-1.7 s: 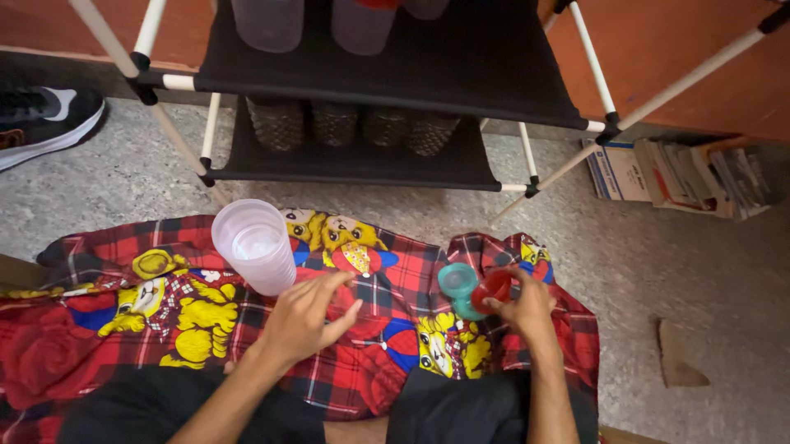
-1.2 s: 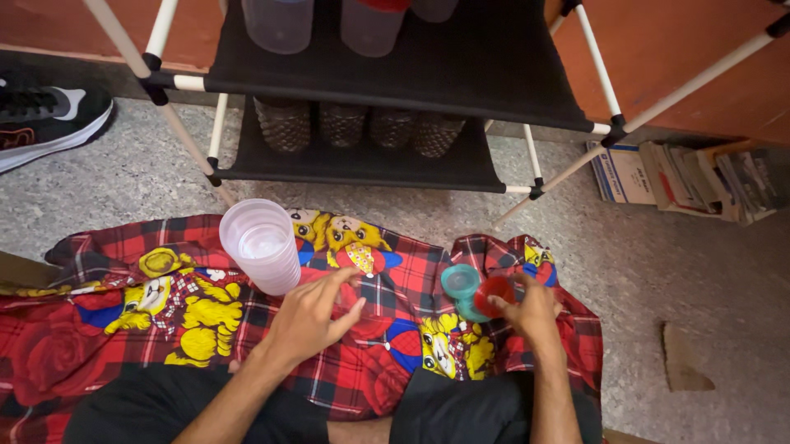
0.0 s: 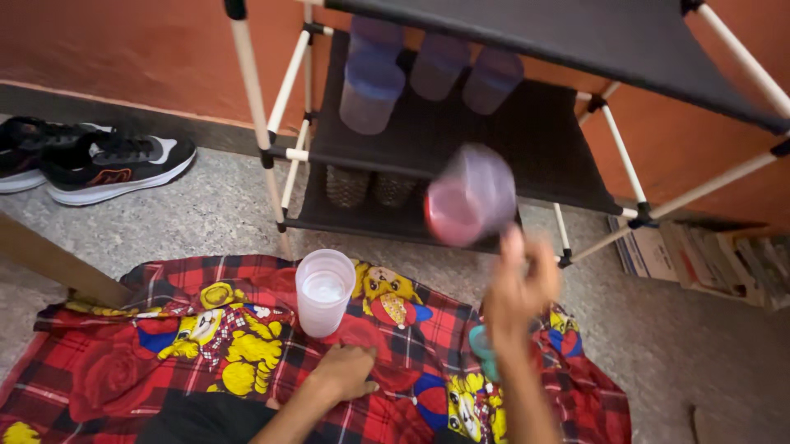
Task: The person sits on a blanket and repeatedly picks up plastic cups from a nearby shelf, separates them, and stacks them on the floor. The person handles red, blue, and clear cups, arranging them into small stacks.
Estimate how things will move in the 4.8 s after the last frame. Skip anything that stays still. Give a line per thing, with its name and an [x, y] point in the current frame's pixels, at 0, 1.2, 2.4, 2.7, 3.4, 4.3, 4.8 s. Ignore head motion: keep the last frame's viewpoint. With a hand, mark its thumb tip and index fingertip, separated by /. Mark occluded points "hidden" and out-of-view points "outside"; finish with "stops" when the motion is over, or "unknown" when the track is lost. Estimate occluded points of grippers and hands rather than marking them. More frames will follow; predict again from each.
clear plastic cup: [476, 190] [394, 365] [403, 369] [407, 370] [415, 379] [411, 365] [414, 370]
red plastic lid: [447, 215] [416, 368] [420, 374] [427, 372] [433, 386] [433, 374] [434, 379]
left hand: [374, 389]/[369, 358] [406, 395]/[419, 336] [409, 375]/[423, 341] [412, 377]/[424, 344] [421, 385]/[435, 352] stops
right hand: [511, 234]/[504, 251] [450, 367]/[436, 357] [419, 393]/[426, 363] [422, 390]/[424, 370] [422, 407]/[433, 368] [420, 402]/[438, 360] [421, 398]/[441, 364]

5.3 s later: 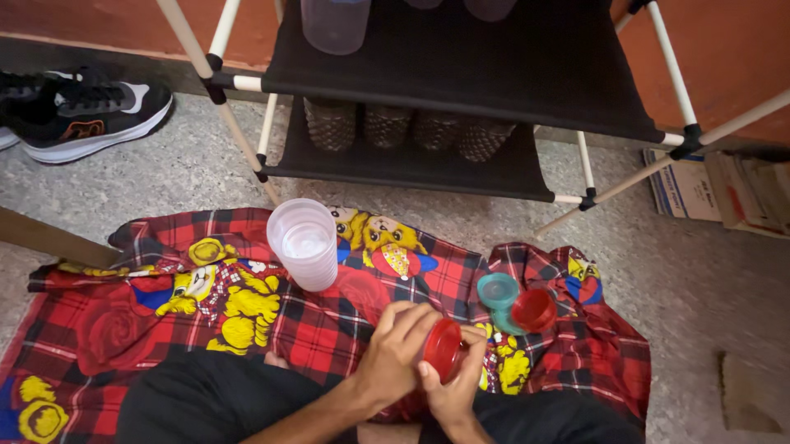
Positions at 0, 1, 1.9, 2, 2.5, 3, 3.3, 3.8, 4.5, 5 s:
clear plastic cup: [417, 339] [417, 347] [414, 318] [408, 306] [301, 218] [306, 223] [303, 222] stops
red plastic lid: [442, 349] [441, 354] [437, 324] [458, 313] [506, 307] [537, 299] [594, 285] [538, 295] [535, 300] [536, 308]
left hand: [430, 351]/[437, 314] [436, 368]/[435, 323] [424, 332]/[417, 289] [421, 328]/[407, 278] [341, 224]/[302, 181] [339, 241]/[305, 195] [342, 241]/[305, 192] [321, 232]/[288, 185] [322, 235]/[295, 193] [319, 234]/[290, 190]
right hand: [419, 362]/[454, 331] [414, 365]/[448, 329] [427, 352]/[452, 299] [445, 338]/[483, 290] [480, 323]/[529, 285] [515, 315]/[556, 282] [570, 292]/[615, 264] [527, 311]/[556, 267] [520, 324]/[548, 277] [515, 276]/[544, 247]

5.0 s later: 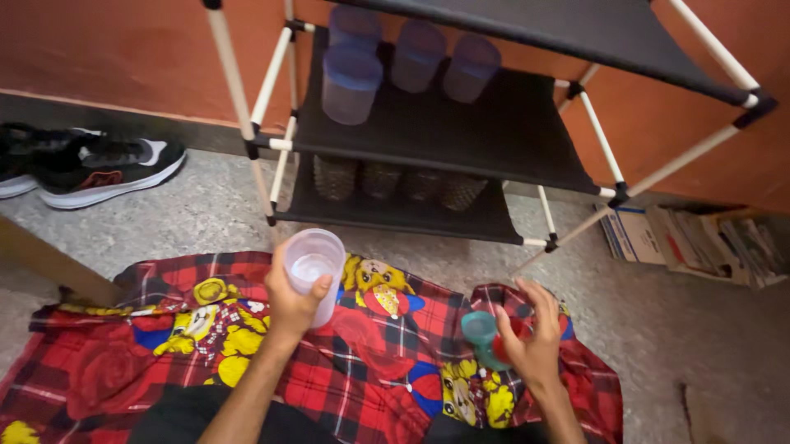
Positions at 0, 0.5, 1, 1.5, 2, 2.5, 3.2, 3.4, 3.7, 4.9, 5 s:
clear plastic cup: [348, 96] [348, 96] [412, 338] [435, 377] [409, 357] [412, 355] [417, 352] [417, 352] [419, 362] [413, 358] [413, 359]
blue plastic lid: [353, 65] [353, 65] [436, 340] [463, 371] [431, 356] [432, 351] [436, 348] [437, 347] [437, 353] [436, 357] [437, 360]
left hand: [332, 273]/[305, 236] [328, 286]/[266, 237] [240, 268]/[218, 254] [450, 431]/[436, 344] [415, 389]/[416, 332] [415, 381]/[416, 330] [411, 371]/[422, 331] [409, 370]/[423, 334] [417, 390]/[422, 338] [422, 384]/[418, 329] [424, 386]/[423, 331]
right hand: [498, 309]/[521, 282] [352, 122]/[377, 57] [460, 329]/[422, 319] [479, 349]/[441, 358] [450, 357]/[440, 351] [437, 372]/[450, 358] [441, 371]/[455, 361] [441, 370]/[450, 364] [446, 372]/[448, 365] [433, 383]/[452, 333] [427, 386]/[450, 334]

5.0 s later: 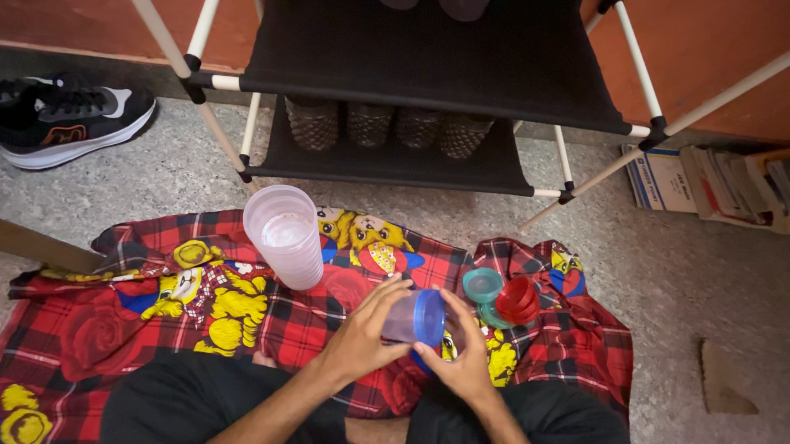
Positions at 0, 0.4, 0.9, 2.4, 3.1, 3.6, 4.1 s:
left hand: [412, 346]/[411, 290] [414, 337]/[411, 315] [409, 334]/[406, 321] [411, 328]/[409, 315] [411, 328]/[408, 317] [407, 325]/[405, 311] [389, 290]/[398, 302]
right hand: [417, 346]/[443, 291] [420, 339]/[447, 290] [418, 341]/[446, 291] [417, 340]/[447, 292] [417, 340]/[450, 291] [418, 340]/[451, 289] [405, 356]/[420, 303]

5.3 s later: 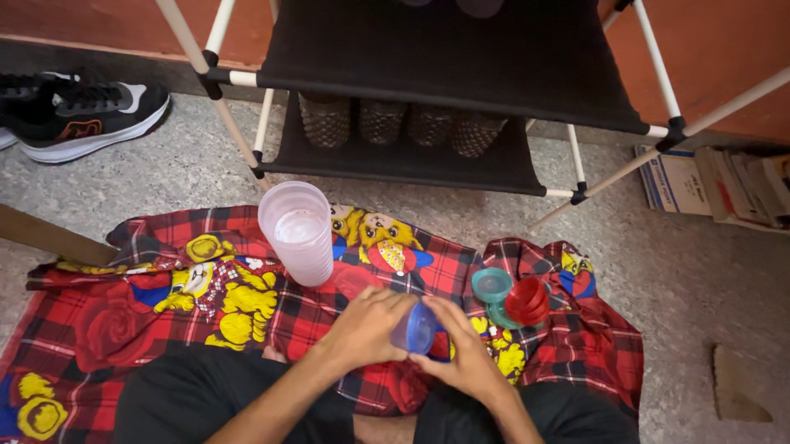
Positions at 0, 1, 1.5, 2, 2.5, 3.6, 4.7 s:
clear plastic cup: [401, 326] [301, 208] [291, 209] [288, 213] [288, 217] [298, 209] [298, 209]
blue plastic lid: [421, 328] [458, 308] [475, 299] [560, 287] [523, 293] [527, 299] [527, 299]
clear plastic cup: [479, 7] [479, 7] [479, 7] [479, 7] [479, 7] [479, 7] [544, 40]
blue plastic lid: hidden hidden hidden hidden hidden outside [523, 85]
left hand: [403, 359]/[415, 302] [324, 232]/[267, 176] [304, 236]/[256, 175] [287, 237]/[259, 181] [285, 242]/[259, 183] [394, 331]/[379, 310] [392, 327]/[385, 301]

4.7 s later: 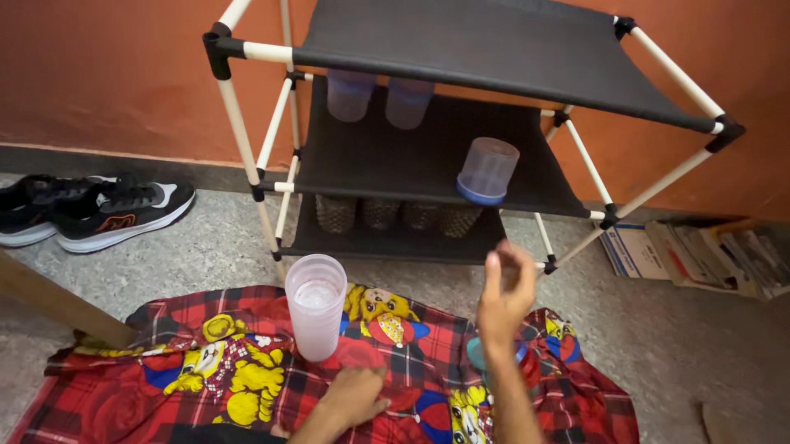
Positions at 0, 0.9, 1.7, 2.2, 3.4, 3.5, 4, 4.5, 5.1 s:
clear plastic cup: [489, 166] [436, 323] [421, 320] [412, 318] [400, 401] [394, 411] [392, 401] [394, 395] [411, 379]
blue plastic lid: [480, 191] [438, 337] [415, 327] [400, 321] [416, 399] [408, 410] [406, 400] [408, 395] [451, 362]
left hand: [386, 404]/[378, 378] [373, 383]/[361, 370] [386, 413]/[373, 390] [393, 399]/[370, 353] [386, 422]/[398, 376] [389, 436]/[395, 387] [387, 429]/[396, 372] [392, 423]/[395, 365] [417, 419]/[409, 346]
right hand: [493, 258]/[503, 247] [449, 372]/[441, 377] [381, 257]/[395, 247] [400, 347]/[412, 294] [412, 413]/[415, 374] [405, 433]/[406, 387] [410, 403]/[412, 368] [413, 426]/[402, 389] [436, 394]/[458, 345]

